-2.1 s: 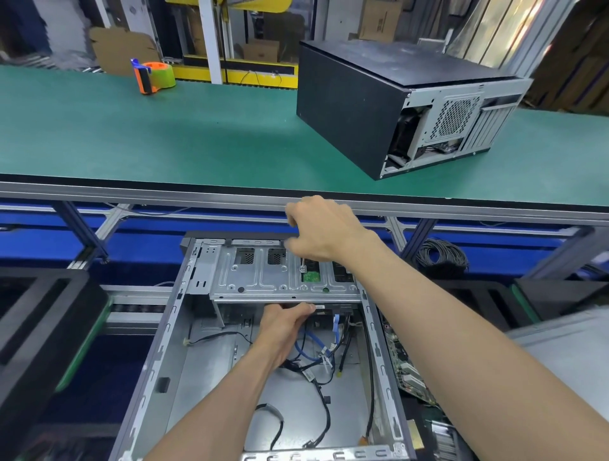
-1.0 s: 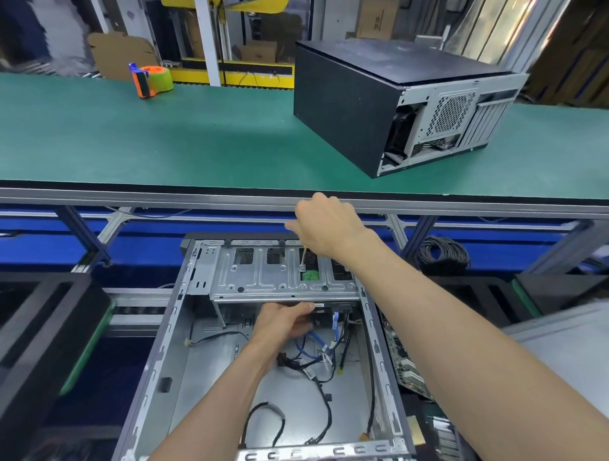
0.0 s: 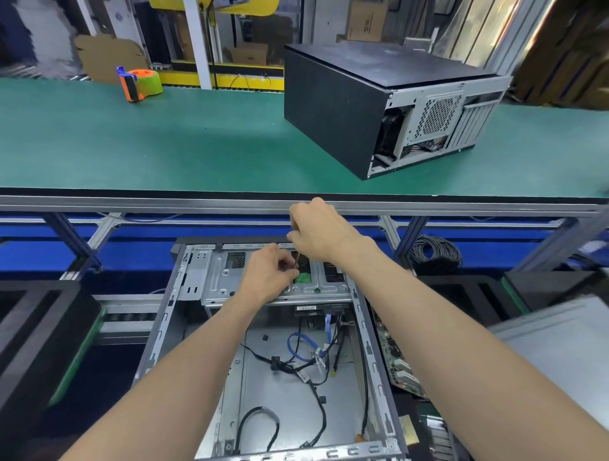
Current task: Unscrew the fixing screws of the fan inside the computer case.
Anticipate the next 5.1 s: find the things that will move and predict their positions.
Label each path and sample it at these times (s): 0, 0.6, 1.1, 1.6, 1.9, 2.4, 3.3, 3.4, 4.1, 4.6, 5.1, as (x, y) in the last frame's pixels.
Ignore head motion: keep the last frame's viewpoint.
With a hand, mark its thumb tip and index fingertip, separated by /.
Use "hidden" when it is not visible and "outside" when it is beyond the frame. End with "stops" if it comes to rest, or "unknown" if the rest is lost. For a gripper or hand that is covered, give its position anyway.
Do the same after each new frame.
yellow-handled screwdriver: (300, 249) (314, 251) (346, 247) (349, 251) (348, 249) (344, 245) (347, 239) (346, 237) (347, 242) hidden hidden
left hand: (296, 270)/(293, 269) (295, 253)/(290, 262) (299, 250)/(296, 254) (331, 274)/(341, 264) (330, 273)/(340, 264) (333, 273)/(341, 261) (332, 271)/(340, 262) (332, 270)/(340, 261) (332, 272)/(340, 264) (331, 274)/(336, 266) (331, 274)/(335, 262)
right hand: (290, 231)/(298, 226) (320, 233)/(316, 221) (352, 227)/(352, 216) (354, 230)/(355, 220) (348, 226)/(353, 219) (340, 224)/(346, 224) (332, 192)/(347, 226) (332, 193)/(348, 223) (337, 235)/(339, 223) (329, 232)/(336, 222) (330, 237)/(340, 224)

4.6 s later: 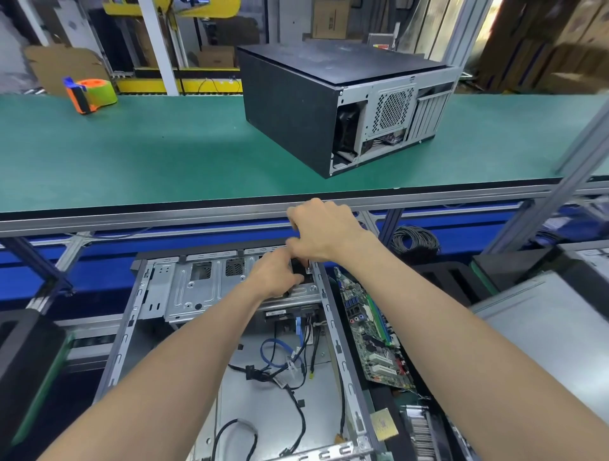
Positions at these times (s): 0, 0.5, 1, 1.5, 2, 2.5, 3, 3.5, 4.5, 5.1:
left hand: (300, 276)/(303, 267) (299, 276)/(302, 263) (299, 276)/(304, 267) (298, 276)/(303, 268) (300, 274)/(305, 264) (305, 272)/(307, 266) (310, 265)/(303, 261) (307, 267)/(304, 265) (299, 262)/(302, 265) (305, 288)/(309, 284)
right hand: (290, 235)/(296, 223) (291, 239)/(300, 225) (292, 240)/(296, 225) (293, 241)/(297, 223) (295, 243)/(305, 227) (300, 244)/(301, 230) (293, 235)/(302, 224) (304, 231)/(313, 227) (319, 246)/(321, 239) (294, 240)/(304, 237)

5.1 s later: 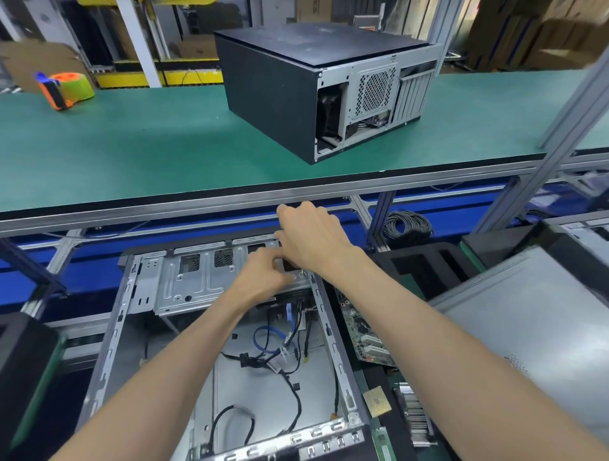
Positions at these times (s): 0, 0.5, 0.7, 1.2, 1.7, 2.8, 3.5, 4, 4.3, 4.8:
yellow-handled screwdriver: (296, 234) (294, 236) (292, 239) (294, 239) (296, 245) (296, 241) (298, 239) (291, 238) (266, 239) (252, 248)
left hand: (293, 275)/(297, 271) (298, 280)/(299, 268) (297, 279)/(299, 268) (296, 280)/(298, 267) (295, 281)/(299, 271) (294, 280)/(299, 272) (301, 273)/(300, 275) (250, 256)/(251, 261) (234, 274)/(240, 277) (234, 291)/(248, 286)
right hand: (279, 227)/(288, 223) (295, 237)/(286, 235) (286, 242)/(284, 228) (283, 235)/(291, 222) (283, 231)/(296, 223) (292, 245)/(289, 234) (304, 237)/(300, 225) (298, 231)/(291, 220) (276, 238)/(264, 229) (259, 252)/(250, 236)

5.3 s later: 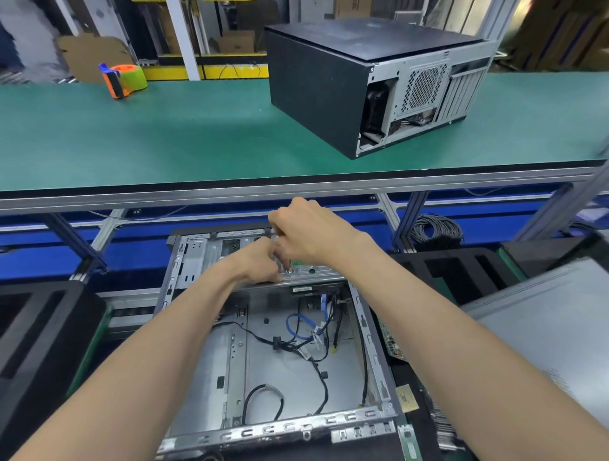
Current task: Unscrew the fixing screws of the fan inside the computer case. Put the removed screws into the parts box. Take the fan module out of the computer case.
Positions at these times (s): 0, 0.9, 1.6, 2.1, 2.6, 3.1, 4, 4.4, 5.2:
yellow-handled screwdriver: (289, 249) (302, 239) (338, 238) (374, 275) (497, 323) (589, 365) (446, 299) (371, 290) (328, 310)
small metal screws: hidden hidden hidden (325, 284) (430, 324) hidden hidden hidden hidden
left hand: (277, 276)/(286, 269) (290, 275)/(292, 274) (291, 247)/(291, 241) (329, 254)/(360, 250) (428, 280)/(472, 288) (508, 334)/(521, 341) (408, 278)/(422, 301) (322, 274)/(336, 291) (324, 288)/(316, 310)
right hand: (281, 234)/(285, 230) (303, 243)/(299, 235) (332, 239)/(341, 236) (374, 276)/(366, 273) (490, 316)/(488, 328) (581, 361)/(574, 364) (443, 300)/(436, 306) (371, 289)/(363, 299) (323, 316)/(334, 311)

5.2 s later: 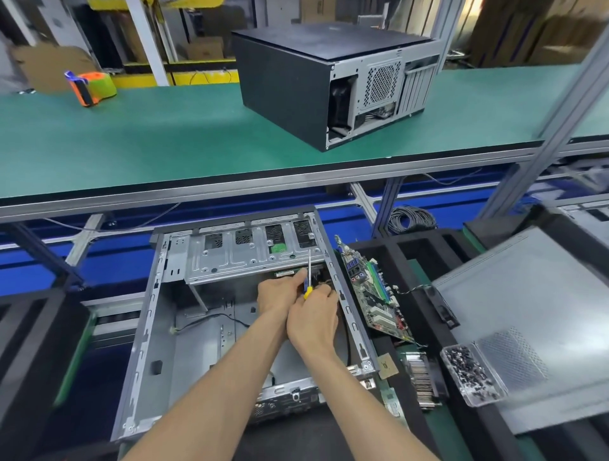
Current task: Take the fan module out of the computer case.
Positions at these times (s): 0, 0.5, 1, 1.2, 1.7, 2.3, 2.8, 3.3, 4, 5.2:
yellow-handled screwdriver: (309, 288) (314, 288) (317, 288) (314, 299) (311, 343) (311, 327) (311, 313) (316, 302) (355, 276) (362, 246)
hard drive with green circuit board: (289, 244) (289, 246) (296, 267) (296, 279) (273, 310) (266, 321) (258, 298) (254, 262) (274, 222) (303, 178)
blue SATA cable: (300, 307) (300, 307) (299, 330) (299, 339) (298, 362) (290, 379) (277, 384) (287, 329) (316, 311) (329, 305)
left hand: (305, 270)/(298, 290) (297, 274)/(294, 275) (294, 290)/(288, 280) (292, 308)/(286, 293) (273, 358)/(287, 324) (267, 373)/(283, 340) (274, 339)/(269, 312) (278, 284)/(262, 266) (299, 247)/(285, 227) (329, 206)/(308, 186)
right hand: (304, 294)/(314, 289) (305, 290)/(317, 287) (307, 281)/(308, 297) (306, 302)/(317, 300) (308, 332)/(305, 329) (304, 340)/(308, 327) (305, 335)/(295, 315) (292, 291)/(290, 308) (327, 271)/(324, 282) (331, 228)/(330, 253)

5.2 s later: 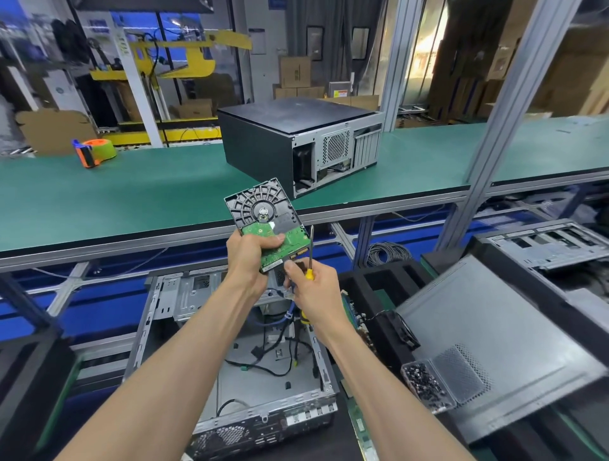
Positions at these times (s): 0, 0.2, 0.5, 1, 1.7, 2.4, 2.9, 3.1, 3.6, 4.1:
yellow-handled screwdriver: (310, 273) (327, 264) (361, 248) (450, 209) (472, 192) (455, 209) (420, 241) (404, 248) (385, 247) (424, 281)
hard drive with green circuit board: (268, 223) (265, 218) (286, 214) (354, 188) (379, 196) (346, 253) (334, 255) (314, 268) (337, 230) (398, 248)
blue SATA cable: (282, 317) (288, 305) (327, 280) (402, 239) (431, 220) (401, 231) (385, 274) (370, 282) (357, 296) (387, 313)
left hand: (285, 244)/(272, 229) (284, 238)/(268, 222) (307, 232)/(283, 219) (375, 206)/(350, 193) (399, 215)/(380, 208) (361, 245)/(359, 252) (348, 248)/(328, 250) (327, 256)/(304, 262) (350, 228)/(356, 229) (412, 248)/(417, 251)
right hand: (286, 260)/(286, 279) (307, 249)/(303, 269) (341, 233)/(335, 246) (429, 189)/(422, 202) (457, 173)/(446, 183) (441, 192)/(433, 199) (404, 227)/(401, 245) (390, 235)/(387, 251) (370, 243)/(368, 252) (409, 268)/(393, 260)

